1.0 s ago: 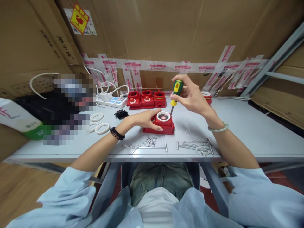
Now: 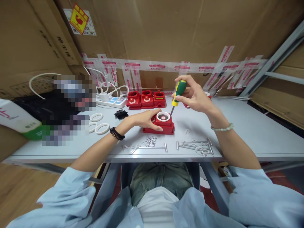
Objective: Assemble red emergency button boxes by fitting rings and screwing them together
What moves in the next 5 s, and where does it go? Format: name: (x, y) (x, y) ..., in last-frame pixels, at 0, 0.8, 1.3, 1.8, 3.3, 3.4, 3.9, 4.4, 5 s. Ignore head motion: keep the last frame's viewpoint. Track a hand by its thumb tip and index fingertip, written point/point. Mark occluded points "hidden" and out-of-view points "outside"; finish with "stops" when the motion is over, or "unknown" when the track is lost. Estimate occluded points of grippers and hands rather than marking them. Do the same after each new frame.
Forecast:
green and yellow screwdriver: (178, 96) (168, 115) (164, 119) (186, 103) (187, 103) (187, 103) (183, 103) (178, 104) (178, 103)
right hand: (172, 99)/(175, 83) (163, 121)/(170, 103) (158, 126)/(163, 110) (179, 107)/(186, 88) (179, 105)/(185, 90) (178, 106)/(185, 91) (173, 106)/(180, 89) (169, 101)/(175, 85) (172, 101)/(172, 85)

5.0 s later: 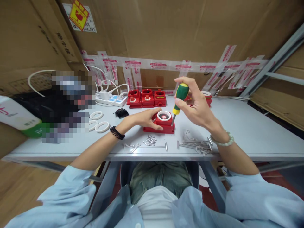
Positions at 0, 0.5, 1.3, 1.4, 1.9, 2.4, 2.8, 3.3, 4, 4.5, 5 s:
right hand: (174, 100)/(174, 83) (177, 102)/(174, 84) (176, 103)/(177, 85) (177, 104)/(176, 85) (175, 107)/(175, 85) (174, 108)/(174, 86) (176, 106)/(175, 86) (177, 106)/(174, 86) (176, 111)/(173, 89) (172, 104)/(176, 85) (174, 106)/(178, 88)

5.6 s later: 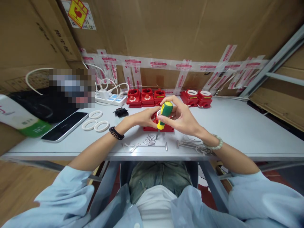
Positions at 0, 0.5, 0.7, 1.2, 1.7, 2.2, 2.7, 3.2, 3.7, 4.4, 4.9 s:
green and yellow screwdriver: (164, 117) (169, 112) (169, 112) (172, 109) (173, 107) (173, 105) (172, 105) (175, 104) (178, 102) (172, 87) (170, 91)
red button box with white ring: (159, 122) (159, 122) (159, 122) (159, 122) (159, 122) (159, 122) (159, 122) (159, 122) (159, 122) (166, 121) (166, 121)
small silver screw: hidden hidden (158, 138) (160, 139) (158, 134) (156, 132) (155, 133) (158, 131) (160, 129) (155, 109) (154, 111)
left hand: (161, 128)/(165, 114) (162, 128)/(163, 117) (162, 128)/(163, 115) (153, 128)/(155, 112) (152, 129)/(153, 115) (103, 148)/(106, 151) (142, 172)/(147, 169) (146, 182)/(149, 184) (149, 131)/(150, 129) (161, 127)/(160, 116) (159, 127)/(159, 116)
right hand: (158, 121)/(162, 106) (161, 119)/(167, 100) (162, 118)/(168, 100) (166, 114)/(172, 96) (167, 110)/(174, 93) (168, 103)/(176, 90) (167, 106)/(173, 91) (169, 104)/(178, 90) (172, 101)/(181, 87) (167, 84)/(176, 72) (166, 87)/(175, 79)

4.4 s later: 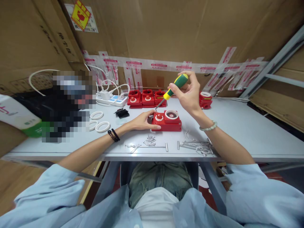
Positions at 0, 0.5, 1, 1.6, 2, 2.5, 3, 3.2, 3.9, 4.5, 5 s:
green and yellow screwdriver: (173, 89) (171, 92) (171, 93) (169, 93) (160, 92) (156, 93) stops
right hand: (168, 85)/(177, 74) (167, 88)/(176, 81) (168, 88)/(177, 82) (164, 91)/(173, 83) (152, 88)/(158, 78) (154, 90)/(151, 79) (154, 88)/(156, 80) (157, 90)/(153, 78) (159, 94)/(154, 81) (159, 94)/(155, 85) (156, 94)/(154, 86)

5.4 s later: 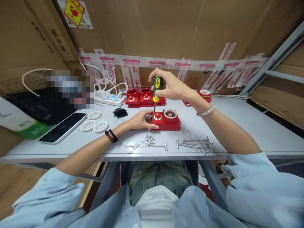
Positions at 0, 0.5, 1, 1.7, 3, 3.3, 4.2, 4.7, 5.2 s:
green and yellow screwdriver: (156, 92) (156, 93) (157, 92) (155, 93) (163, 112) (168, 104) (170, 100) (170, 98) (169, 101)
small silver screw: hidden hidden hidden hidden hidden (152, 132) (153, 127) (153, 126) (152, 129)
right hand: (155, 93)/(151, 84) (151, 92)/(148, 81) (150, 90)/(156, 84) (149, 90)/(151, 82) (155, 115)/(161, 102) (159, 104)/(167, 92) (162, 98)/(171, 88) (163, 95)/(171, 86) (162, 100)/(169, 90)

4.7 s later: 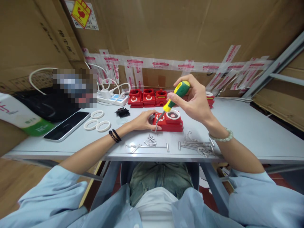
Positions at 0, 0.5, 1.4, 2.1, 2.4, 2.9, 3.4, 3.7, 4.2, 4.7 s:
green and yellow screwdriver: (174, 99) (173, 103) (172, 101) (173, 102) (167, 102) (158, 100) stops
left hand: (161, 129)/(159, 118) (162, 129)/(160, 117) (162, 129)/(160, 117) (162, 129)/(160, 118) (162, 129)/(160, 117) (161, 116)/(158, 115) stops
right hand: (167, 97)/(175, 88) (166, 101)/(173, 92) (165, 98)/(173, 90) (167, 98)/(176, 92) (159, 97)/(163, 89) (150, 97)/(151, 86) (156, 100)/(156, 82) (154, 101)/(156, 80) stops

